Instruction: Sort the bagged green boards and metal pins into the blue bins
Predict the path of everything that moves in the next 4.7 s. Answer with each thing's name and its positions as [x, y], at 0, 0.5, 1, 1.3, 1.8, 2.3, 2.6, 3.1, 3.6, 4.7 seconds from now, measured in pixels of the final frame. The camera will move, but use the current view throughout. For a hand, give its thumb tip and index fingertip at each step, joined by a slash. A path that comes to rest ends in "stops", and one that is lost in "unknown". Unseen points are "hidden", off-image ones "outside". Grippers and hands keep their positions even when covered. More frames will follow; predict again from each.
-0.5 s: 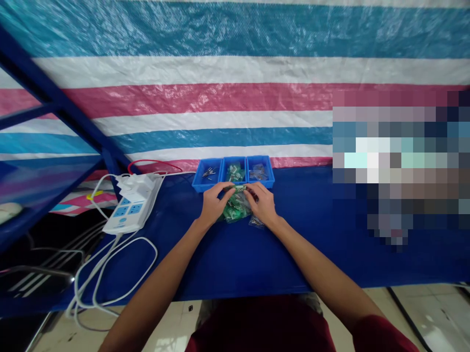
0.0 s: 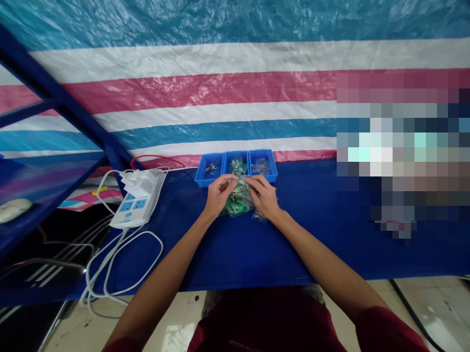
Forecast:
small bagged green board: [239, 181] [240, 182] [242, 183] [236, 164] [237, 165] [237, 165] hidden hidden hidden hidden
left hand: [237, 181]/[237, 179] [240, 185]/[237, 182] [239, 186]/[240, 179] [235, 169]/[238, 165] [238, 175]/[240, 174] [232, 189]/[233, 188] [230, 190]/[230, 184] [233, 218]/[231, 189] [233, 211]/[230, 187] [214, 192]/[220, 191]
right hand: [252, 186]/[241, 177] [249, 185]/[245, 188] [249, 185]/[244, 182] [252, 183]/[246, 177] [253, 184]/[248, 182] [251, 189]/[249, 189] [253, 185]/[251, 185] [250, 217]/[255, 188] [241, 211]/[250, 186] [243, 208]/[251, 184]

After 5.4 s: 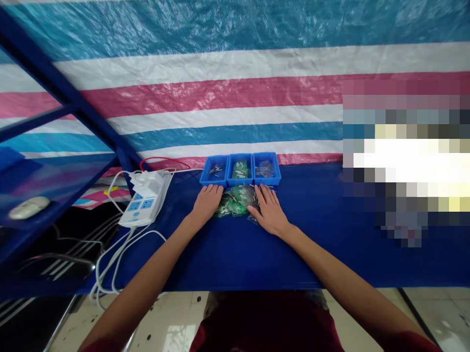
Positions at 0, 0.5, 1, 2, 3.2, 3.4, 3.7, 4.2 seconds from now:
left hand: [220, 193]/[222, 195] [218, 185]/[223, 187] [241, 185]/[242, 188] [240, 180]/[241, 180] [239, 187]/[239, 188] [241, 189]/[242, 188] [240, 188]/[241, 189] [242, 185]/[244, 187]
right hand: [248, 208]/[255, 186] [255, 198]/[257, 183] [258, 175]/[253, 175] [248, 184]/[245, 184] [250, 187]/[247, 188] [250, 187]/[248, 190] [250, 187]/[248, 191] [252, 185]/[248, 186]

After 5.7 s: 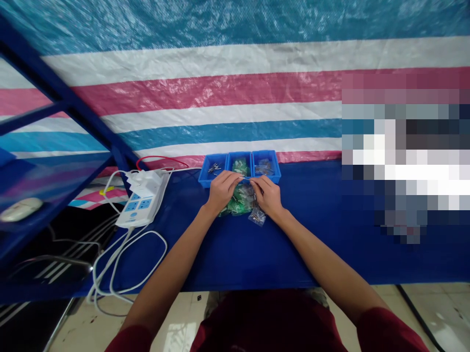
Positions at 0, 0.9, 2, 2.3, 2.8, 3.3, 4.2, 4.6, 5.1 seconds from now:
thin metal pin: [246, 179] [245, 180] [246, 179] [246, 181] [242, 181] [246, 180] [245, 181] [219, 170] hidden
left hand: [240, 181]/[243, 179] [241, 180]/[243, 181] [242, 178]/[242, 182] [243, 183]/[245, 181] [233, 182]/[235, 180] [236, 185]/[244, 181] [237, 184]/[237, 185] [226, 175]/[224, 175] [236, 185]/[237, 187]
right hand: [252, 183]/[247, 182] [252, 182]/[248, 182] [252, 183]/[247, 185] [250, 184]/[247, 185] [253, 183]/[249, 185] [254, 183]/[249, 180] [252, 184]/[247, 181] [253, 184]/[248, 181] [252, 196]/[247, 195]

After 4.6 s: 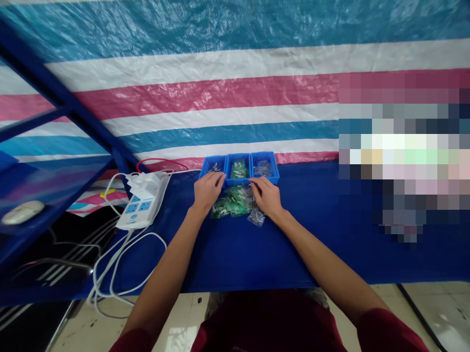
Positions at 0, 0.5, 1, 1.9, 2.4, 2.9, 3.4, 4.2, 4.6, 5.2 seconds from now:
left hand: [225, 176]/[224, 176] [236, 186]/[236, 188] [237, 187]/[237, 188] [240, 188]/[242, 184] [243, 189]/[244, 187] [239, 187]/[240, 186] [240, 187]/[241, 186] [239, 186]/[240, 185] [237, 184]/[237, 186] [236, 184]/[236, 183]
right hand: [253, 185]/[247, 182] [251, 197]/[247, 196] [251, 194]/[248, 197] [253, 182]/[248, 184] [251, 183]/[249, 183] [251, 184]/[247, 185] [251, 184]/[247, 186] [249, 185]/[247, 187] [251, 183]/[248, 185] [252, 182]/[248, 184]

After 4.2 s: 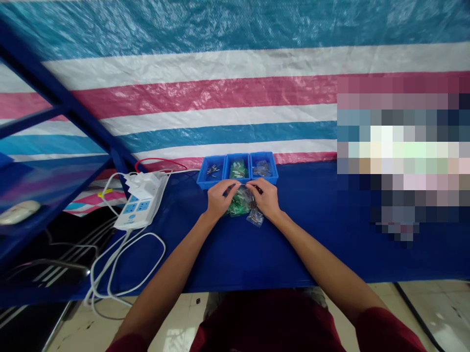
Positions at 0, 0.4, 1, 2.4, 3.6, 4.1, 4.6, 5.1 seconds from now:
left hand: [238, 186]/[239, 185] [235, 185]/[236, 186] [234, 184]/[235, 183] [232, 184]/[233, 185] [229, 182]/[232, 179] [242, 189]/[243, 188] [238, 183]/[236, 194] [242, 190]/[241, 187]

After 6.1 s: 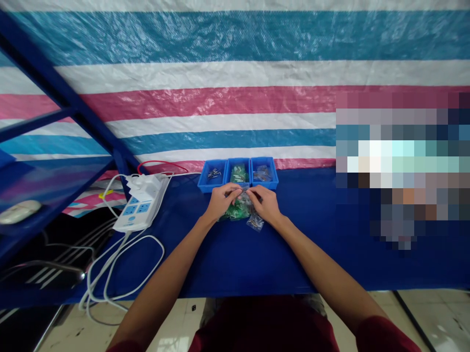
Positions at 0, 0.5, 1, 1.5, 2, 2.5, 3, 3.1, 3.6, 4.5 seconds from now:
left hand: [242, 190]/[242, 190] [242, 192]/[241, 190] [235, 186]/[235, 188] [239, 190]/[240, 191] [239, 190]/[241, 190] [242, 193]/[243, 192] [239, 190]/[241, 190] [241, 191]/[240, 190] [239, 191]/[238, 195] [241, 193]/[234, 205]
right hand: [247, 193]/[245, 195] [248, 194]/[249, 200] [259, 183]/[256, 186] [254, 194]/[249, 193] [251, 190]/[248, 191] [251, 191]/[251, 190] [249, 188]/[250, 194] [249, 188]/[250, 195] [247, 192]/[245, 196] [246, 192]/[249, 204]

